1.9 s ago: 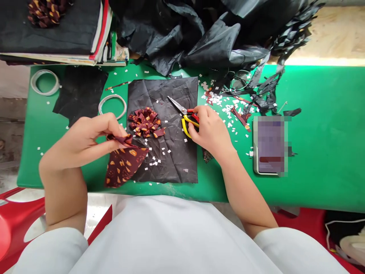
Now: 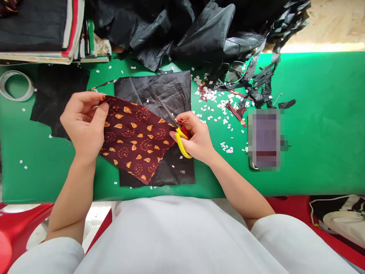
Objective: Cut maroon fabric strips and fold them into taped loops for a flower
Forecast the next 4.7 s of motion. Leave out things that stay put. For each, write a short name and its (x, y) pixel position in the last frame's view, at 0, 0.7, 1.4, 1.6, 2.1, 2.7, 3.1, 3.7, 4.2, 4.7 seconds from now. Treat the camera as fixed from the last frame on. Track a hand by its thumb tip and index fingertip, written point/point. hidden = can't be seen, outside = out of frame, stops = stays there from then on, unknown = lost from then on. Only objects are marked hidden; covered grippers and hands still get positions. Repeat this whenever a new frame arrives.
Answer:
maroon patterned fabric piece: (133, 139) (138, 138) (146, 137) (146, 134) (146, 131) (149, 130) (141, 118) (139, 114) (139, 148) (134, 161)
scissors with yellow and red handles: (177, 129) (180, 125) (189, 122) (192, 119) (197, 116) (202, 113) (209, 106) (208, 138) (197, 158) (189, 173)
left hand: (111, 102)/(101, 96) (116, 102)/(108, 106) (125, 117)/(124, 124) (120, 114)/(120, 120) (119, 114)/(122, 108) (123, 115)/(126, 111) (117, 109)/(117, 99) (143, 144)/(164, 121) (155, 175)/(164, 158) (165, 189)/(166, 194)
right hand: (170, 134)/(176, 125) (174, 129)/(178, 122) (174, 125)/(186, 117) (175, 124)/(190, 117) (179, 119)/(195, 114) (183, 117)/(200, 112) (192, 110)/(202, 104) (197, 132)/(198, 135) (174, 163)/(188, 156) (167, 175)/(183, 165)

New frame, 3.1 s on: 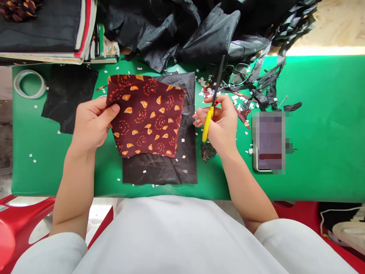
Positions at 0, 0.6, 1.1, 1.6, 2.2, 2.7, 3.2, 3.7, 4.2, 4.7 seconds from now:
maroon patterned fabric piece: (147, 116) (145, 111) (143, 145) (138, 158) (140, 153) (138, 155) (140, 152) (143, 152) (145, 154) (145, 154)
scissors with yellow and red handles: (213, 106) (212, 137) (200, 157) (192, 172) (194, 177) (189, 213) (187, 205) (183, 206) (183, 206) (180, 212)
left hand: (125, 106)/(125, 97) (148, 140)/(169, 119) (158, 172)/(167, 156) (167, 186)/(168, 191) (176, 170)/(173, 186) (174, 171)/(177, 177) (176, 171)/(177, 180) (179, 175)/(176, 192) (179, 176)/(176, 191) (177, 173)/(173, 189)
right hand: (196, 109)/(206, 105) (201, 131)/(202, 134) (177, 161)/(191, 155) (170, 173)/(186, 164) (178, 175)/(187, 173) (180, 225)/(184, 207) (179, 211)/(180, 201) (180, 208)/(175, 205) (178, 207)/(179, 204) (171, 222)/(173, 204)

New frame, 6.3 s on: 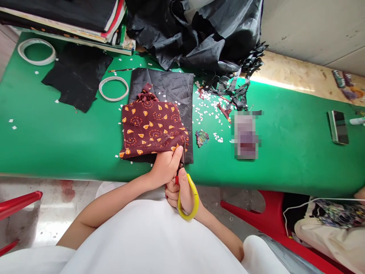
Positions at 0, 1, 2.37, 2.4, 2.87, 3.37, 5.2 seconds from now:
maroon patterned fabric piece: (153, 129) (153, 129) (159, 131) (159, 131) (158, 133) (160, 137) (159, 142)
scissors with yellow and red handles: (182, 172) (185, 171) (188, 170) (187, 170) (188, 170) (191, 173) (195, 174)
left hand: (181, 146)/(173, 163) (182, 148)/(176, 169) (178, 138)/(178, 156) (179, 138)/(178, 155) (180, 143)/(176, 162) (184, 147)/(175, 165) (184, 153)/(175, 169)
right hand: (176, 167)/(176, 183) (184, 162)/(179, 179) (185, 164)/(180, 176) (184, 164)/(179, 176) (188, 165)/(181, 175) (196, 170)/(183, 177) (189, 168)/(189, 180)

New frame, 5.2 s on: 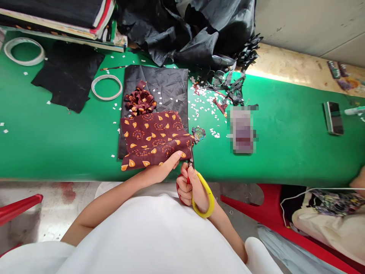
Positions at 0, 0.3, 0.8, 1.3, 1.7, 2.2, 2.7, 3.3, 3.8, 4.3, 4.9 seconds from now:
maroon patterned fabric piece: (155, 139) (159, 133) (151, 126) (145, 130) (145, 130) (146, 128) (147, 130) (148, 130) (148, 130) (156, 129) (132, 123)
scissors with yellow and red handles: (192, 170) (191, 169) (180, 158) (172, 158) (171, 160) (172, 159) (172, 159) (172, 159) (173, 160) (179, 164) (164, 156)
left hand: (180, 150)/(172, 166) (170, 136)/(175, 146) (164, 134)/(164, 130) (164, 132)/(157, 124) (165, 134)/(157, 127) (166, 138)/(162, 141) (167, 139)/(162, 146) (171, 139)/(163, 151) (170, 141)/(165, 141) (153, 123)/(156, 119) (131, 133)/(142, 129)
right hand: (185, 164)/(186, 177) (188, 165)/(186, 177) (176, 153)/(174, 165) (166, 153)/(169, 166) (166, 157)/(165, 166) (167, 157)/(163, 164) (174, 153)/(165, 165) (175, 154)/(165, 168) (169, 155)/(166, 170) (180, 159)/(171, 169) (157, 148)/(160, 165)

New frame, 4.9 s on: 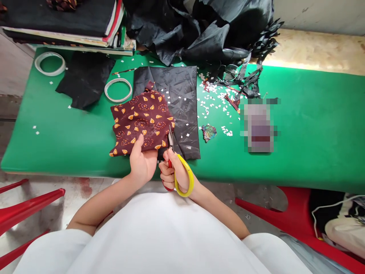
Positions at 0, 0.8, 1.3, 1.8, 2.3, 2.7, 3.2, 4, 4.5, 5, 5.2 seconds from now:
left hand: (141, 133)/(151, 129) (156, 129)/(156, 135) (158, 134)/(159, 148) (160, 136)/(162, 145) (160, 136)/(159, 147) (162, 135)/(161, 146) (162, 137)/(162, 144) (161, 136)/(163, 153) (163, 136)/(162, 147) (163, 136)/(165, 149) (163, 137)/(163, 150)
right hand: (166, 147)/(169, 164) (163, 155)/(168, 163) (168, 153)/(168, 164) (169, 149)/(168, 161) (169, 149)/(171, 161) (172, 146)/(172, 161) (166, 151)/(172, 163) (176, 141)/(173, 165) (166, 146)/(171, 159) (173, 139)/(174, 162) (175, 136)/(174, 159)

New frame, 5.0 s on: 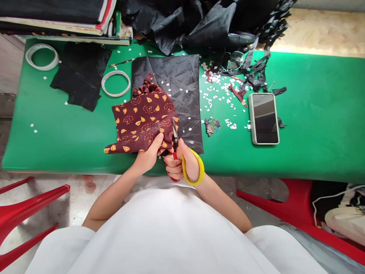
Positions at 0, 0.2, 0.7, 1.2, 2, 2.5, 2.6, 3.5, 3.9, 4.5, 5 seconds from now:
maroon patterned fabric piece: (144, 122) (144, 122) (145, 122) (145, 122) (145, 122) (145, 122) (145, 122) (148, 122) (148, 122) (150, 124) (151, 127)
scissors with yellow and red handles: (177, 145) (177, 144) (179, 144) (178, 143) (178, 141) (179, 141) (179, 140) (182, 138) (181, 138) (183, 139) (184, 142)
left hand: (165, 132)/(168, 145) (165, 132)/(166, 146) (166, 132)/(163, 144) (165, 132)/(161, 146) (165, 133)/(165, 146) (165, 133)/(163, 146) (164, 133)/(163, 147) (166, 136)/(164, 146) (166, 137)/(163, 148) (166, 140)/(168, 142) (169, 144)/(169, 144)
right hand: (176, 134)/(177, 157) (178, 131)/(177, 155) (172, 134)/(177, 153) (171, 135)/(178, 155) (172, 130)/(178, 151) (171, 134)/(177, 150) (175, 131)/(177, 150) (179, 127)/(177, 147) (175, 129)/(180, 148) (185, 128)/(179, 146) (184, 131)/(180, 150)

